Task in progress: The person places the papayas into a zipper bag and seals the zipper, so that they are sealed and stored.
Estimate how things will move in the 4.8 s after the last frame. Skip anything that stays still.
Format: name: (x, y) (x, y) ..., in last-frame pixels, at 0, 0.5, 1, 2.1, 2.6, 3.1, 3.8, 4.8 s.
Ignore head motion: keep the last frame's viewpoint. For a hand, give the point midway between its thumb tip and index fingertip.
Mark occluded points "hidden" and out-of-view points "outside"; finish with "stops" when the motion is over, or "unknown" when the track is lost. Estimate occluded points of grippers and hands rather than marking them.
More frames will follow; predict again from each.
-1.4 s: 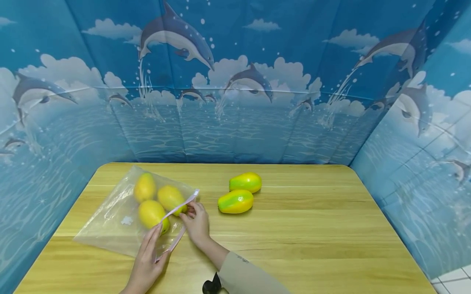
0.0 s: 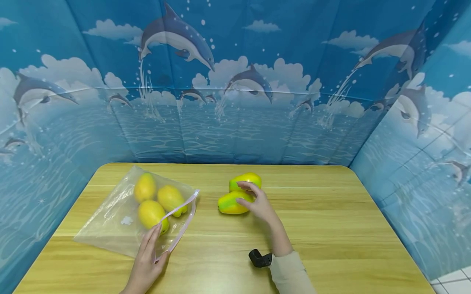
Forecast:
yellow-green papaya: (235, 203) (237, 202) (234, 201) (212, 216) (192, 224) (184, 226) (180, 223) (172, 215)
right hand: (244, 191) (252, 198) (251, 201) (229, 213) (209, 220) (200, 222) (194, 220) (187, 214)

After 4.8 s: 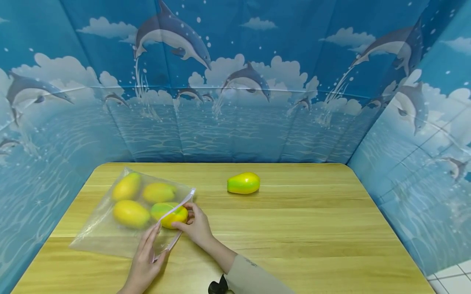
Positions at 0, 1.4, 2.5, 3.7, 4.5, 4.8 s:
yellow-green papaya: (169, 215) (159, 216) stops
yellow-green papaya: (244, 183) (244, 183) (244, 183) (244, 183) (227, 194) (215, 205)
right hand: (184, 214) (185, 213) (258, 176) (260, 180) (244, 190) (233, 202)

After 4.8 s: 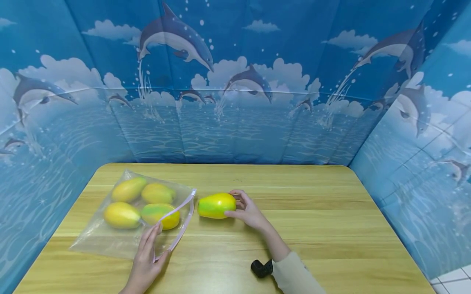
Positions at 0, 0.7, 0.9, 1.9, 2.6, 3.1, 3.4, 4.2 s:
yellow-green papaya: (217, 206) (192, 228) (186, 230) (177, 230) (172, 231) (168, 231) (166, 231) (158, 232)
right hand: (234, 203) (210, 223) (205, 224) (191, 225) (188, 224) (186, 226) (183, 226) (179, 225)

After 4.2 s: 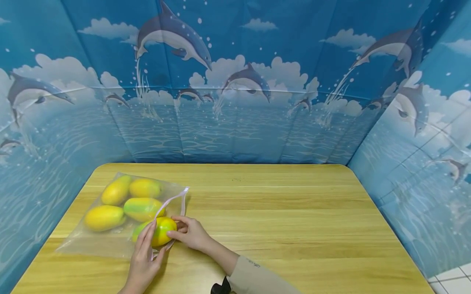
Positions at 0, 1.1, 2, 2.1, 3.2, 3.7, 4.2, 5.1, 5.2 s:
yellow-green papaya: (156, 232) (150, 233) (146, 234) (146, 234) (148, 229) stops
left hand: (167, 235) (167, 236) (166, 236) (166, 236) (166, 234) (167, 234) (167, 234) (159, 206) (159, 200)
right hand: (177, 225) (171, 226) (170, 230) (170, 230) (177, 219) (191, 186) stops

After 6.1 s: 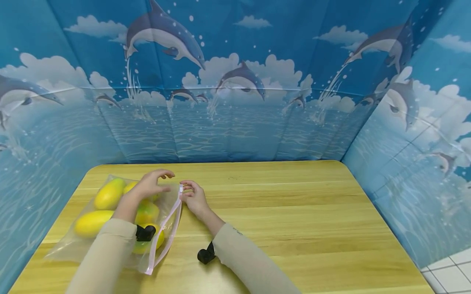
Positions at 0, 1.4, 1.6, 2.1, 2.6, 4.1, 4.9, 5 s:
right hand: (187, 189) (188, 189) (187, 188) (187, 188) (186, 195) (175, 228) (172, 239) (171, 242)

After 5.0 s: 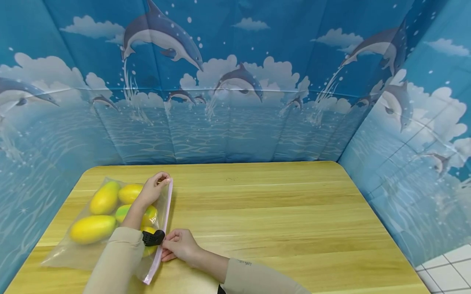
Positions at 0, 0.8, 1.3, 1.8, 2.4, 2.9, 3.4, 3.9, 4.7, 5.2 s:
yellow papaya: (132, 194) (132, 194) (132, 194) (132, 194) (132, 194) (132, 194) (132, 194) (132, 194) (132, 194) (141, 192)
yellow-green papaya: (127, 215) (127, 215) (127, 215) (127, 215) (127, 215) (127, 215) (127, 215) (127, 215) (127, 215) (143, 211)
yellow-green papaya: (148, 240) (148, 240) (148, 240) (148, 240) (148, 240) (148, 240) (148, 240) (148, 240) (148, 240) (136, 235)
left hand: (177, 179) (178, 179) (178, 179) (178, 179) (178, 179) (179, 177) (166, 169) (92, 187) (91, 214) (98, 213)
right hand: (169, 244) (167, 258) (163, 271) (162, 277) (167, 256) (174, 212) (173, 213) (174, 212) (174, 211) (180, 209)

